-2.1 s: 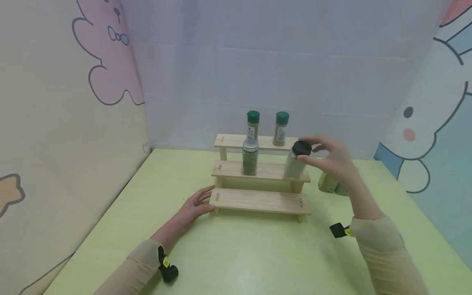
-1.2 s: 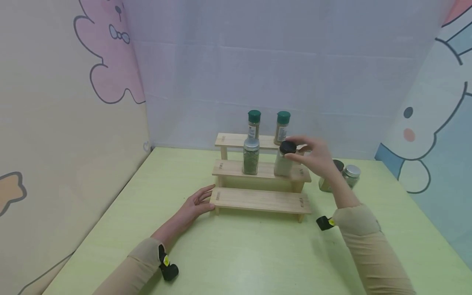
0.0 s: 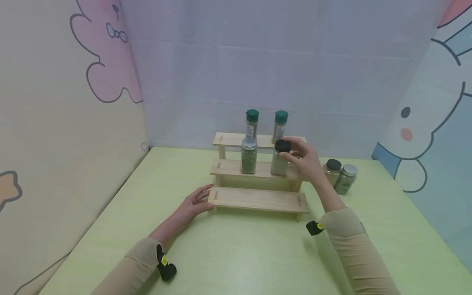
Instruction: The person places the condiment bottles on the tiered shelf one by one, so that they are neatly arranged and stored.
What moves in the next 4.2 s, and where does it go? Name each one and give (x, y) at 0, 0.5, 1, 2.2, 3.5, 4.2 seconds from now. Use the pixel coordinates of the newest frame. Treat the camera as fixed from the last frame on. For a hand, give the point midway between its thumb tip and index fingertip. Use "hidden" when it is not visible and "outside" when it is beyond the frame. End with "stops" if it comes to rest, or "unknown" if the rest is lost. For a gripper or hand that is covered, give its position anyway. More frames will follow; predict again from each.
right hand: (281, 146) (280, 146) (280, 147) (283, 145) (333, 151) (328, 164)

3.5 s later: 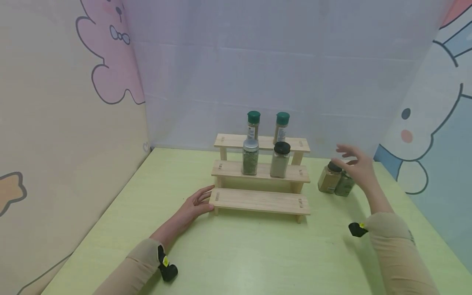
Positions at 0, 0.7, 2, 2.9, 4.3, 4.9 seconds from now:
black-lidded jar of tan spice: (330, 177) (330, 178) (326, 179) (327, 180) (319, 183) (287, 189)
right hand: (333, 152) (329, 166) (327, 168) (327, 169) (319, 170) (287, 177)

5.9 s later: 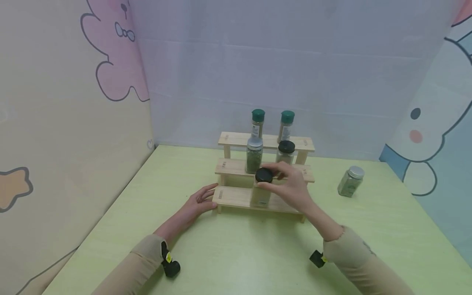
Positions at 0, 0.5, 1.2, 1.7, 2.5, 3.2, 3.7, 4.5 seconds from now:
right hand: (259, 176) (252, 177) (251, 176) (251, 175) (251, 176) (270, 158) (300, 145) (349, 145)

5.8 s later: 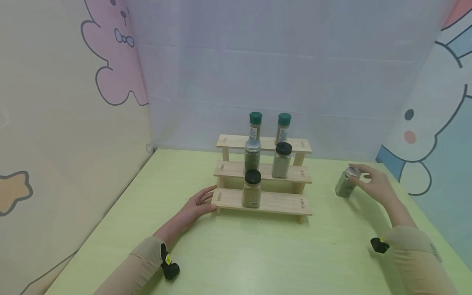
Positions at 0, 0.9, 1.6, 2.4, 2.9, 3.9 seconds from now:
silver-lidded jar of green herbs: (347, 182) (345, 182) (342, 176) (320, 195) (302, 194) (284, 191)
right hand: (348, 172) (346, 171) (345, 164) (322, 186) (303, 184) (283, 182)

